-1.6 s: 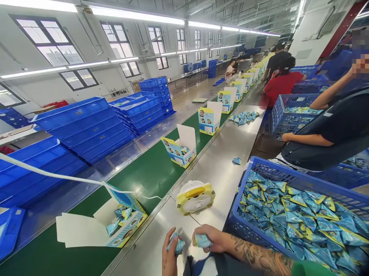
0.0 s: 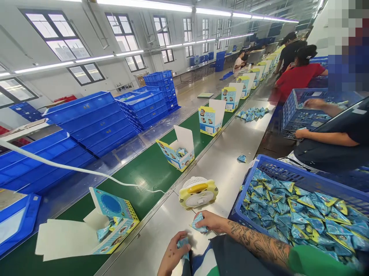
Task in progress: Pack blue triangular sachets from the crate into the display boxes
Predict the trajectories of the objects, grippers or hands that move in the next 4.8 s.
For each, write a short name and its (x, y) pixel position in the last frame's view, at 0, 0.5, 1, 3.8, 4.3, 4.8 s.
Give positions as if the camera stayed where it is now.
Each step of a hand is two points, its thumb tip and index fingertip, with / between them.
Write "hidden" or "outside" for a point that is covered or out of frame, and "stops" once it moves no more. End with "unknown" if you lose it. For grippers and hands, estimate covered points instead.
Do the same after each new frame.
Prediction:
blue triangular sachet: (184, 245) (176, 249) (167, 256) hidden hidden (153, 233)

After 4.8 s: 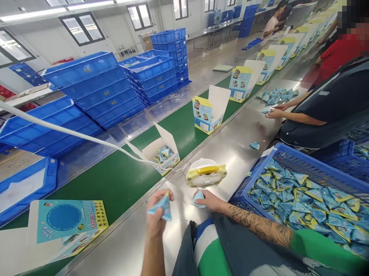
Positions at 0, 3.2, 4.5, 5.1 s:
blue triangular sachet: hidden (266, 180) (166, 219) (151, 222)
blue triangular sachet: hidden hidden (201, 211) (193, 199)
left hand: (158, 215)/(164, 203) (186, 209)/(185, 211) (158, 215)/(165, 205) (143, 228)/(151, 211)
right hand: (194, 202)/(194, 199) (271, 178)/(271, 180) (200, 198)/(190, 204) (194, 191)/(194, 196)

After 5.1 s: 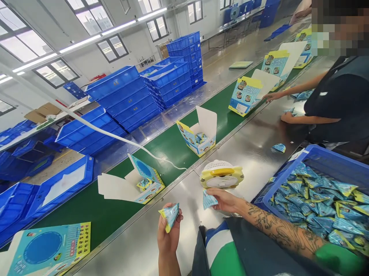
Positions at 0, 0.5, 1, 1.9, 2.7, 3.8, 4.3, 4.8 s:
blue triangular sachet: (170, 216) (183, 217) (184, 211) (178, 211) (170, 232) (181, 207) (193, 209) (184, 207)
blue triangular sachet: (209, 200) (215, 203) (224, 221) (205, 194) (210, 207) (207, 198) (244, 236) (172, 175)
left hand: (163, 220)/(169, 207) (178, 216)/(183, 206) (180, 209)/(183, 203) (171, 217)/(177, 204) (164, 233)/(168, 207) (175, 214)/(180, 199) (189, 203)/(190, 202) (181, 203)/(183, 204)
right hand: (210, 192)/(210, 197) (210, 191)/(206, 197) (222, 205)/(210, 212) (204, 191)/(207, 197) (206, 199)/(208, 203) (209, 195)/(208, 198) (237, 217)/(218, 216) (178, 174)/(169, 184)

